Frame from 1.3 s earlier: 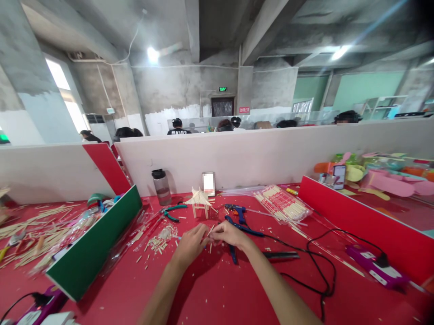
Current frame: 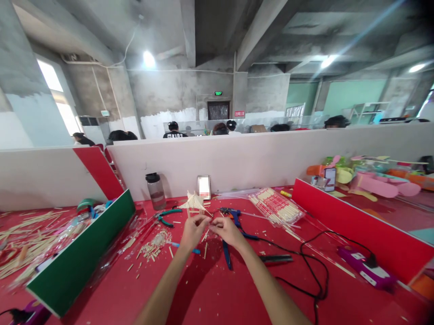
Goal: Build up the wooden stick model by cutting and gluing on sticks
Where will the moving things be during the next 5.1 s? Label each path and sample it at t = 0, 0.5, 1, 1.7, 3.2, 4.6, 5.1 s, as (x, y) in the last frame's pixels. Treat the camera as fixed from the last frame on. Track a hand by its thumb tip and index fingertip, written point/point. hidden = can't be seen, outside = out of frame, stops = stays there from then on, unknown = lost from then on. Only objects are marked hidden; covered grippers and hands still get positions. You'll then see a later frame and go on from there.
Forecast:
short wooden stick: (210, 223) (202, 234) (200, 231) (199, 231) (203, 233) (204, 238) (205, 235)
left hand: (209, 218)/(210, 223) (199, 237)/(202, 236) (197, 235)/(201, 231) (198, 237)/(200, 240) (210, 244)/(211, 236) (149, 220)/(151, 222) (172, 233)/(176, 231)
right hand: (207, 227)/(211, 232) (203, 233)/(205, 232) (199, 232)/(201, 232) (198, 231)/(197, 230) (201, 234)/(206, 235) (205, 230)/(208, 232) (206, 251)/(207, 253)

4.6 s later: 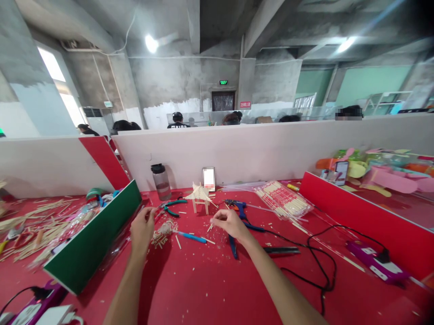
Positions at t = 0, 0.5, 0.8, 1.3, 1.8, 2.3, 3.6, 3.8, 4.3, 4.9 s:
short wooden stick: (210, 241) (210, 241) (205, 238) (202, 228) (158, 214) hidden (196, 216) (194, 214) (198, 206) (198, 197)
short wooden stick: (210, 227) (211, 225) (211, 225) (208, 224) (205, 223) (207, 220) (204, 221) (207, 222) (211, 223) (212, 200)
left hand: (156, 209)/(157, 211) (178, 222)/(182, 221) (199, 233)/(203, 234) (199, 224)/(201, 226) (161, 216)/(158, 224) (157, 222)/(160, 218) (201, 219)/(200, 222) (199, 216)/(200, 217) (200, 210)/(202, 214) (201, 203)/(203, 208)
right hand: (211, 220)/(213, 223) (212, 240)/(213, 242) (213, 236)/(211, 237) (209, 228)/(207, 233) (208, 226)/(208, 229) (209, 225)/(209, 224) (204, 222)/(202, 226) (206, 220)/(206, 224) (209, 219)/(212, 225) (218, 201)/(218, 205)

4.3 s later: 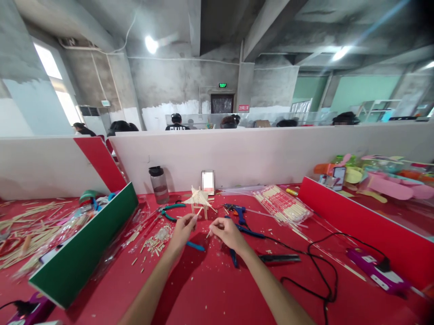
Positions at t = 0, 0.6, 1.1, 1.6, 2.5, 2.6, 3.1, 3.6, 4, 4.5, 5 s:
short wooden stick: (199, 213) (200, 206) (202, 204) stops
short wooden stick: (211, 229) (211, 205) (209, 201) (209, 201) (208, 202) (208, 200) (223, 203) stops
left hand: (199, 215)/(201, 219) (201, 208)/(203, 212) (202, 205)/(205, 210) stops
right hand: (209, 225)/(212, 231) (218, 206)/(219, 211) (208, 203)/(205, 199) (209, 202)/(205, 200) (208, 203)/(205, 198) (207, 204)/(205, 198) (230, 195)/(224, 192) (230, 199)/(226, 194) (230, 201)/(222, 198) (220, 208)/(221, 209) (194, 243)/(198, 238)

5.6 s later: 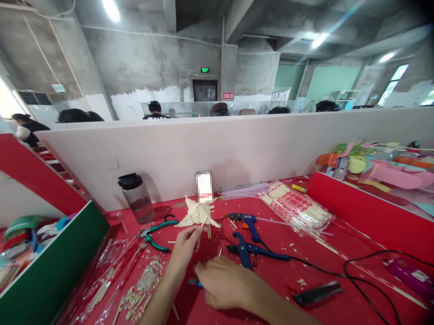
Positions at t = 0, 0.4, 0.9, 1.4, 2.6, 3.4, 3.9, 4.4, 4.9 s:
blue marker pen: (195, 283) (194, 274) (194, 280) (194, 283) (227, 216) (219, 230) (219, 229) (222, 228) (248, 219)
right hand: (208, 289)/(202, 280) (201, 277)/(205, 277) (197, 283)/(205, 282) (197, 285)/(203, 280) (219, 219)/(216, 219) (213, 230)/(212, 228) (215, 229)/(213, 229) (216, 228)/(216, 228) (237, 216)/(237, 214)

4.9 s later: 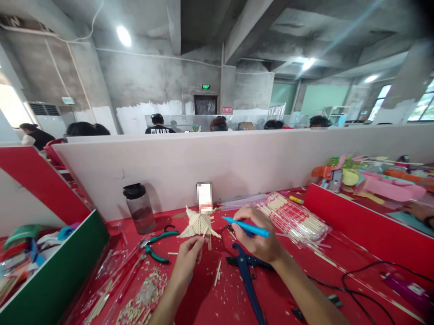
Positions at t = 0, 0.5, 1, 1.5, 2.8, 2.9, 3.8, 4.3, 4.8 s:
blue marker pen: (246, 227) (242, 272) (225, 275) (219, 275) (206, 280) (206, 280) (219, 279) (209, 286) (208, 320)
short wooden stick: (205, 233) (202, 239) (195, 266) (197, 271) (196, 269) (196, 271) (205, 269) (198, 265) (211, 275)
left hand: (205, 237)/(208, 242) (203, 243)/(206, 247) (198, 275)/(196, 282) (202, 278)/(197, 290) (191, 278)/(192, 290) (193, 279)/(192, 291) (207, 280)/(205, 286) (202, 277)/(199, 280) (215, 289)/(211, 289)
right hand: (236, 226)/(236, 223) (238, 273)/(233, 273) (229, 287)/(226, 287) (230, 287)/(227, 287) (221, 294)/(219, 295) (221, 294)/(219, 296) (220, 298)/(215, 293) (217, 313)/(205, 308) (223, 278)/(214, 267)

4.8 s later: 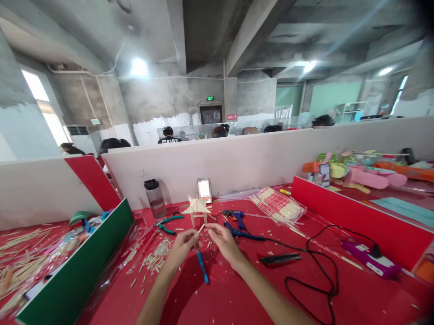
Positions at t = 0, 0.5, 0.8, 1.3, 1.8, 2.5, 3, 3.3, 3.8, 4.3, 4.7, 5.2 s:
dark blue cutting shears: (236, 235) (236, 235) (236, 235) (236, 235) (232, 240) (217, 247) (217, 223) (213, 219) (211, 219) (210, 220) (210, 220) (207, 224)
short wooden stick: (201, 229) (207, 236) (208, 238) (204, 238) (202, 235) (193, 238) (195, 222) (198, 219) stops
left hand: (202, 234)/(202, 240) (210, 241)/(210, 240) (211, 247)/(212, 231) (208, 247)/(209, 234) (205, 244)/(206, 230) (195, 249)/(196, 231) (196, 228)/(198, 213) (197, 227)/(201, 213) (196, 231)/(205, 215) (196, 231)/(205, 215) (195, 232)/(205, 215) (195, 236)/(204, 218)
right hand: (208, 230)/(204, 228) (210, 229)/(209, 233) (209, 232)/(209, 237) (231, 236)/(235, 226) (233, 248)/(234, 230) (229, 252)/(219, 246) (223, 236)/(221, 231) (218, 233)/(218, 227) (215, 231)/(215, 226) (217, 232)/(216, 227) (213, 232)/(216, 228) (209, 234)/(218, 230)

